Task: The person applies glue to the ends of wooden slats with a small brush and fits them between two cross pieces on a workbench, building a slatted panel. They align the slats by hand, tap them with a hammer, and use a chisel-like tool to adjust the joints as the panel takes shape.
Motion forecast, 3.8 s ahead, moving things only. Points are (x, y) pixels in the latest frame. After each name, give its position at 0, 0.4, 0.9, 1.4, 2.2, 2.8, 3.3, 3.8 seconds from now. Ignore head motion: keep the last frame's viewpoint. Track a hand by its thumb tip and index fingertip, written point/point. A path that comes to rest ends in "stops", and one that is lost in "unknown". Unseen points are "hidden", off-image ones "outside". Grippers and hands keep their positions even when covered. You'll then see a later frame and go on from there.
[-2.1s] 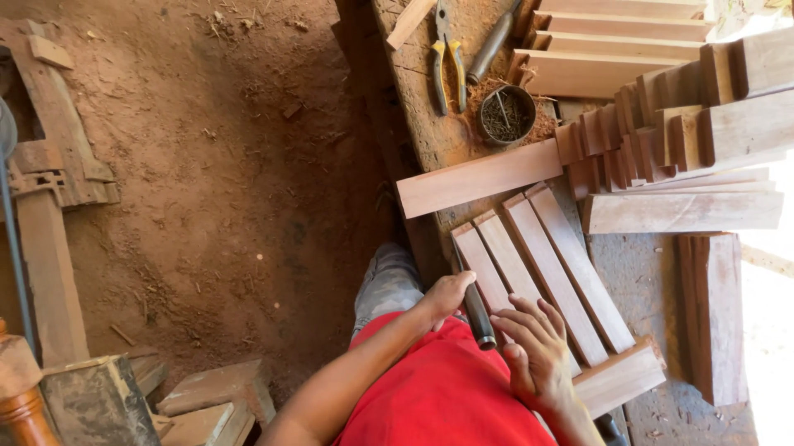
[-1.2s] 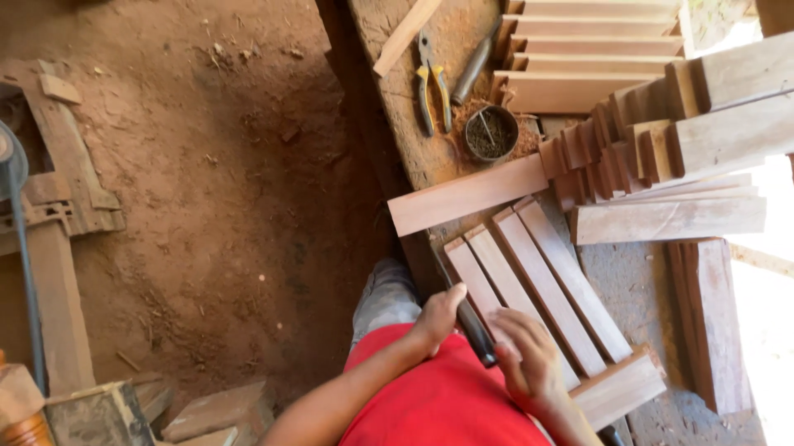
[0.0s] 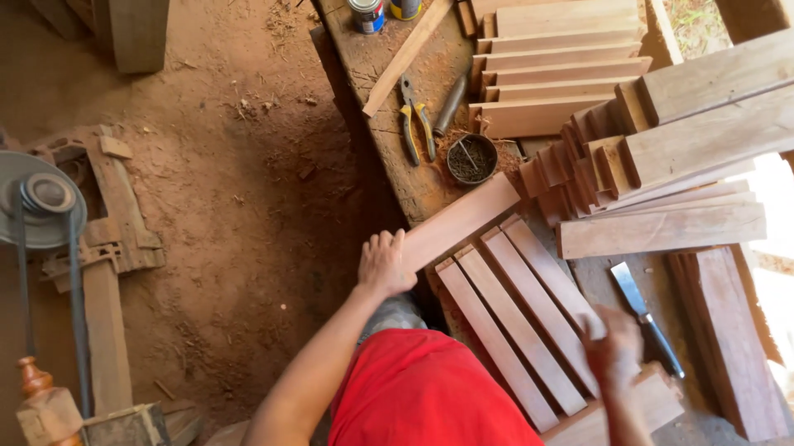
wooden slat: (496, 344) (487, 344) (477, 347) (462, 350) (467, 356) (472, 371) stops
pale wooden slat: (520, 330) (520, 330) (520, 330) (520, 330) (520, 330) (520, 344) (513, 347) (506, 346)
left hand: (403, 273)/(398, 233) (412, 274)/(402, 234) (405, 284)/(400, 238) (394, 283)/(391, 242) (395, 286)/(393, 240) (399, 293)/(400, 237) stops
right hand: (586, 318)/(598, 308) (467, 338)/(487, 308) (455, 337)/(471, 312) (444, 341)/(455, 318) (439, 343)/(451, 316) (458, 312)/(476, 291) (452, 317)/(470, 293) (450, 314)/(466, 292)

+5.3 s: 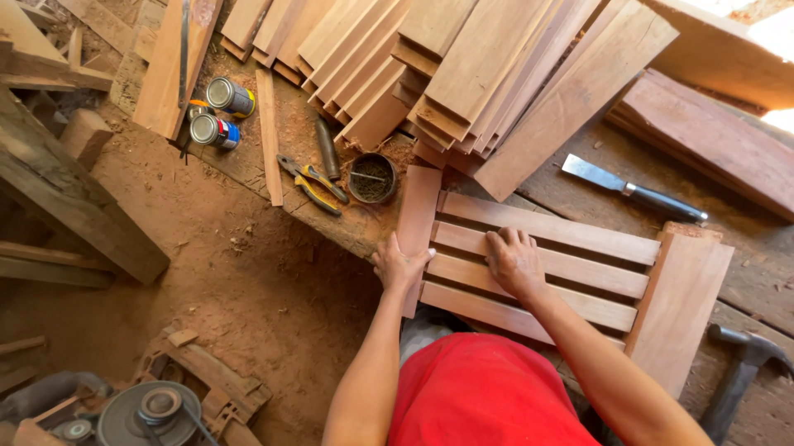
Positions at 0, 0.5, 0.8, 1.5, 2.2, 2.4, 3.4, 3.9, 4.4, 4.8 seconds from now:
chisel with black handle: (630, 190) (630, 190) (630, 190) (630, 190) (630, 190) (630, 190) (630, 190) (634, 180) (671, 185) (574, 215)
wooden cross piece: (414, 240) (418, 238) (423, 238) (419, 242) (421, 244) (421, 246) (426, 243) (413, 222) stops
wooden slat: (540, 260) (549, 258) (553, 257) (531, 244) stops
wooden slat: (550, 227) (550, 227) (550, 227) (555, 232) (561, 233) (562, 235) (556, 227) (512, 206) stops
left hand: (434, 253)/(395, 233) (405, 228)/(405, 232) (414, 233)/(408, 233) (427, 228)/(405, 220) (440, 238)/(408, 223) (443, 238)/(409, 225) (447, 236)/(413, 220) (375, 263)/(367, 257) (428, 280)/(424, 279) (495, 193)/(479, 183)
right hand: (491, 259)/(489, 235) (490, 261)/(492, 233) (489, 260)/(491, 231) (519, 241)/(523, 210) (520, 244)/(525, 212) (520, 245)/(524, 214) (535, 244)/(541, 211) (637, 194)/(652, 174) (651, 207)/(673, 199) (565, 243)/(567, 241)

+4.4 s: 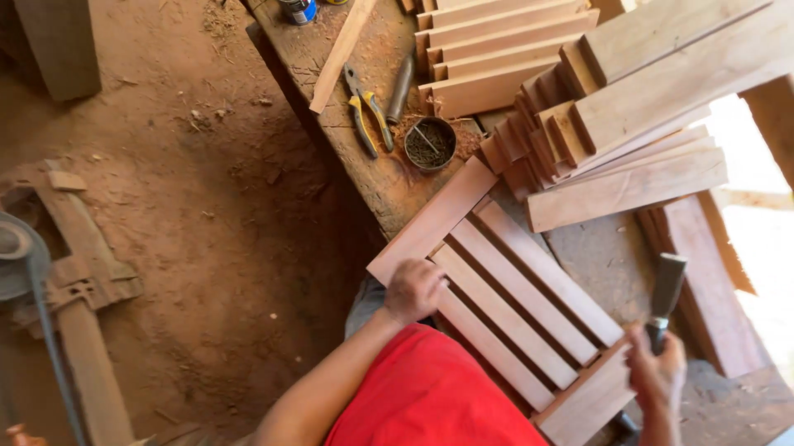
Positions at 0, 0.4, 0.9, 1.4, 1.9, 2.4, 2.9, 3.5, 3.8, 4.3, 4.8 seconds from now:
chisel with black handle: (659, 322) (589, 301) (631, 332) (571, 252) (555, 203) (545, 184) (535, 182) (557, 196) (559, 224) (530, 233) (525, 227)
left hand: (442, 278)/(441, 275) (535, 242)/(518, 224) (576, 219)/(579, 232) (539, 267)/(531, 230) (530, 259)/(528, 221) (529, 259)/(530, 223) (529, 259)/(531, 226) (531, 262)/(533, 225) (534, 260)/(532, 222) (538, 269)/(535, 228) (538, 266)/(531, 232)
right hand: (637, 329)/(649, 332) (570, 318)/(568, 317) (603, 343)/(604, 344) (579, 287)/(590, 260) (561, 220)/(564, 203) (562, 198)/(557, 190) (549, 199)/(547, 199) (573, 212)/(576, 204) (579, 267)/(580, 252) (550, 260)/(545, 239) (544, 253)/(538, 235)

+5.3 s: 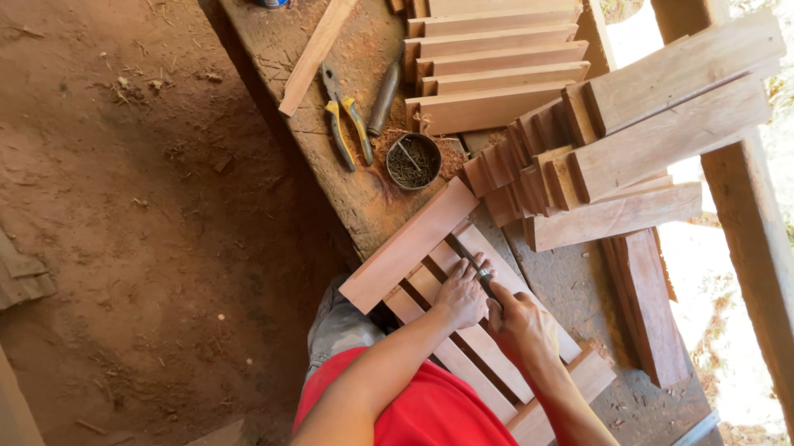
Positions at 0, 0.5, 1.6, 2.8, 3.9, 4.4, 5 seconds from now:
chisel with black handle: (484, 275) (460, 249) (557, 338) stops
wooden cross piece: (409, 245) (409, 245) (404, 256) (400, 262) stops
wooden slat: (488, 310) (488, 310) (488, 310) (488, 310) (488, 351) (501, 362) (557, 403)
wooden slat: (519, 291) (519, 291) (519, 291) (510, 320) (507, 320) (507, 322) (501, 324)
left hand: (486, 303)/(488, 267) (490, 301)/(489, 274) (402, 268)/(387, 230) (440, 280)/(428, 283) (451, 298)/(437, 268) (458, 311)/(440, 289) (460, 331)/(459, 326)
right hand: (493, 304)/(492, 283) (470, 267)/(473, 267) (537, 336)/(554, 319) (485, 314)/(508, 294) (481, 310)/(503, 292) (481, 313)/(504, 295) (475, 314)/(495, 295)

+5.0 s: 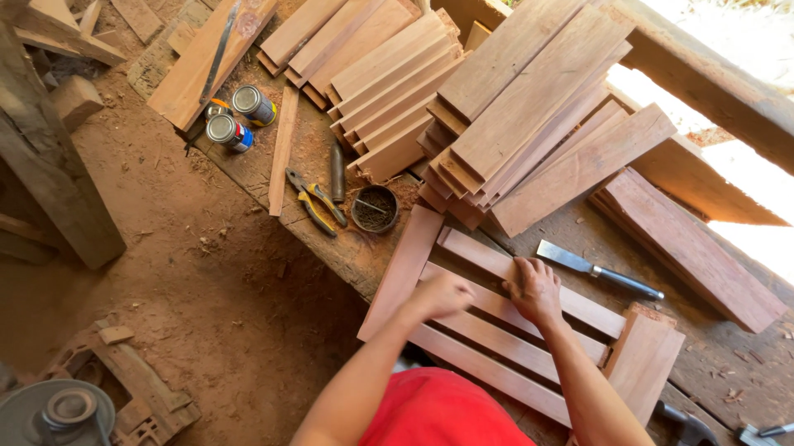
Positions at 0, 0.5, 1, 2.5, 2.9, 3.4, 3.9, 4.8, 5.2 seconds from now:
wooden cross piece: (402, 274) (410, 275) (407, 280) (388, 270) stops
claw hammer: (689, 429) (689, 429) (689, 429) outside outside outside outside outside outside
wooden slat: (532, 282) (535, 286) (535, 290) (512, 287) stops
left hand: (469, 304)/(474, 301) (425, 273)/(402, 244) (424, 277)/(403, 245) (381, 278)/(367, 265) (383, 271)/(370, 263) (390, 271)/(375, 258) stops
right hand: (505, 286)/(515, 260) (506, 291)/(515, 263) (502, 292)/(510, 264) outside outside outside outside outside outside

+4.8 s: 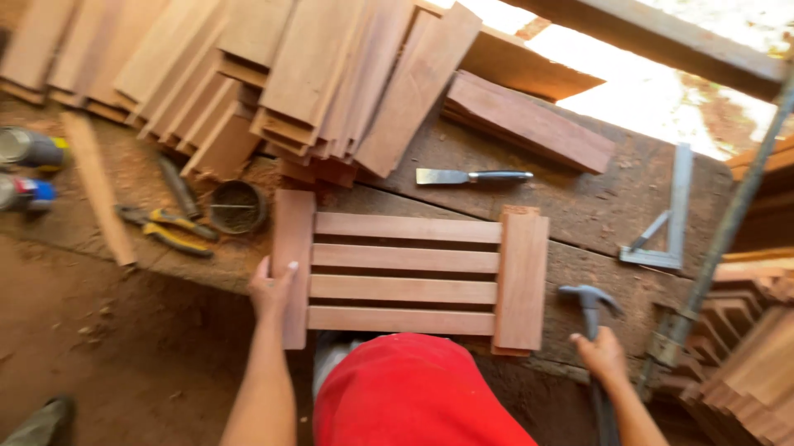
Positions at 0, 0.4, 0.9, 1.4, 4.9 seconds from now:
wooden cross piece: (292, 268) (289, 267) (290, 275) (296, 273) (237, 225)
claw hammer: (593, 337) (575, 313) (584, 310) (579, 310) hidden
left hand: (291, 267)/(272, 256) (292, 264)/(271, 256) (296, 260)/(275, 250) (305, 260)/(279, 249) (159, 207)/(158, 206)
right hand: (577, 338)/(591, 341) (562, 320)/(575, 320) (569, 313)/(582, 312) (562, 309)/(575, 305) (395, 212)/(410, 173)

